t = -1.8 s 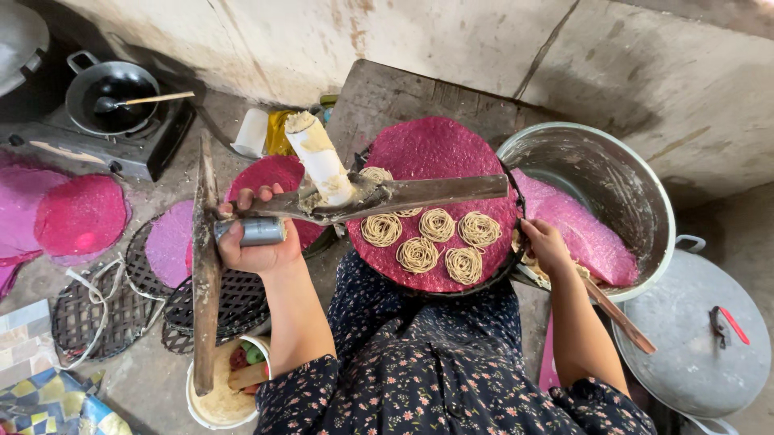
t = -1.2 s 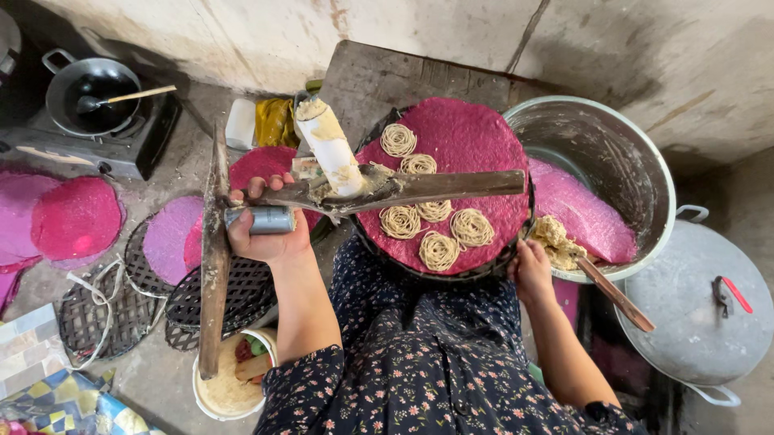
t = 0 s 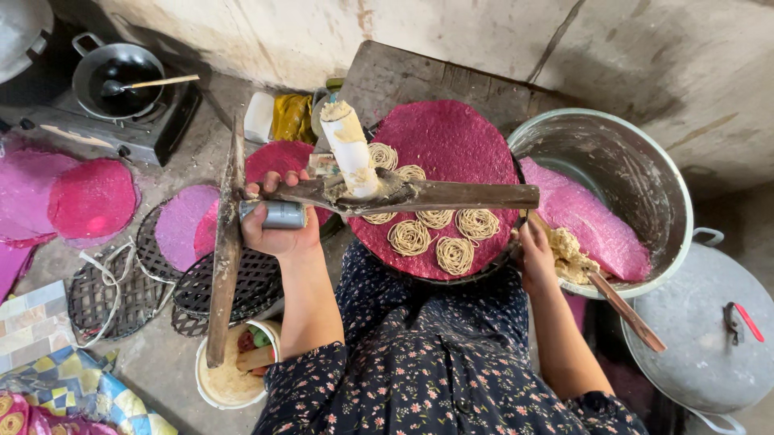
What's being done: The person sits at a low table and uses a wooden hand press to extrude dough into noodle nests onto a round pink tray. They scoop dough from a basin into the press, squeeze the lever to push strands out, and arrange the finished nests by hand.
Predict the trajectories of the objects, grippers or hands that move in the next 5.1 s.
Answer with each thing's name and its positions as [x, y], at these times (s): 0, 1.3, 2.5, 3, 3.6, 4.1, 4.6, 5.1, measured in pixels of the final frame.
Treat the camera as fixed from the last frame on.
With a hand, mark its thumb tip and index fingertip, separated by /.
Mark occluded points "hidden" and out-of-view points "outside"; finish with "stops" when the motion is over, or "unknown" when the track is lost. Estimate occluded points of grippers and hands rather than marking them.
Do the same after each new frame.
wooden press handle with white plunger: [373, 192] [357, 202] [331, 200] [330, 201] [331, 216] [349, 211] [367, 205] [356, 205]
wooden press handle with metal cylinder: [231, 230] [215, 238] [209, 214] [202, 212] [204, 231] [211, 233] [228, 226] [219, 226]
metal basin of dough: [597, 202] [597, 202] [587, 199] [607, 176] stops
left hand: [261, 210]/[253, 192] [243, 224]/[235, 206] [227, 212]/[224, 193] [225, 212]/[223, 196] [229, 229]/[224, 214] [237, 226]/[232, 210] [255, 213]/[248, 196] [247, 216]/[240, 198]
right hand: [524, 224]/[521, 216] [514, 170]/[504, 180] [554, 264]/[556, 257] [591, 238]/[591, 236] [444, 301]/[432, 286] [516, 212]/[510, 218] [464, 291]/[456, 285] [494, 257]/[491, 263]

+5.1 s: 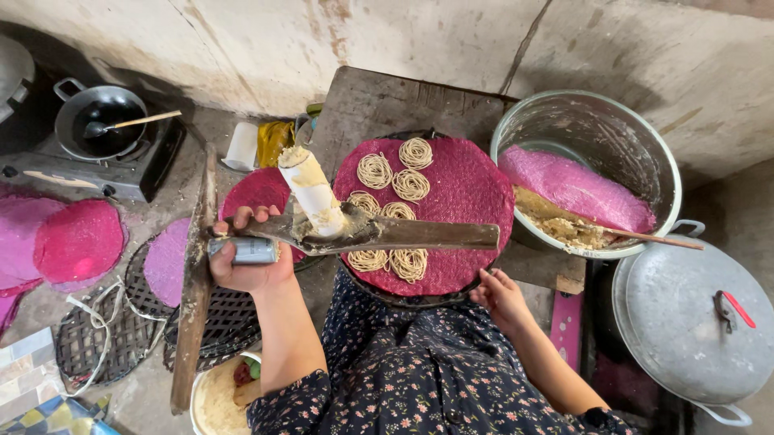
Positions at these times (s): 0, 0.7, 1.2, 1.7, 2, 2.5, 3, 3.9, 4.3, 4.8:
wooden press handle with white plunger: [339, 228] [329, 229] [359, 226] [463, 282] [528, 227] [476, 218] [499, 222] [498, 238] [493, 247] [482, 255]
wooden press handle with metal cylinder: [202, 261] [199, 254] [220, 249] [353, 186] [408, 215] [433, 221] [455, 226] [468, 251] [465, 256] [447, 255]
metal basin of dough: [585, 174] [583, 178] [578, 213] stops
left hand: [230, 248]/[222, 231] [223, 250]/[219, 236] [249, 240]/[242, 220] [376, 218]/[384, 178] [426, 235]/[431, 182] [437, 236]/[445, 200] [451, 240]/[462, 167] [383, 133]/[420, 143] [369, 136]/[404, 152] [353, 146]/[388, 164]
right hand: [483, 267]/[481, 273] [583, 239]/[560, 237] [556, 286]/[538, 285] [533, 266]/[445, 285] [537, 257]/[526, 184] [464, 274]/[490, 209] [526, 299]/[480, 264] [539, 279]/[518, 281] [540, 304]/[526, 285] [524, 316]/[511, 287]

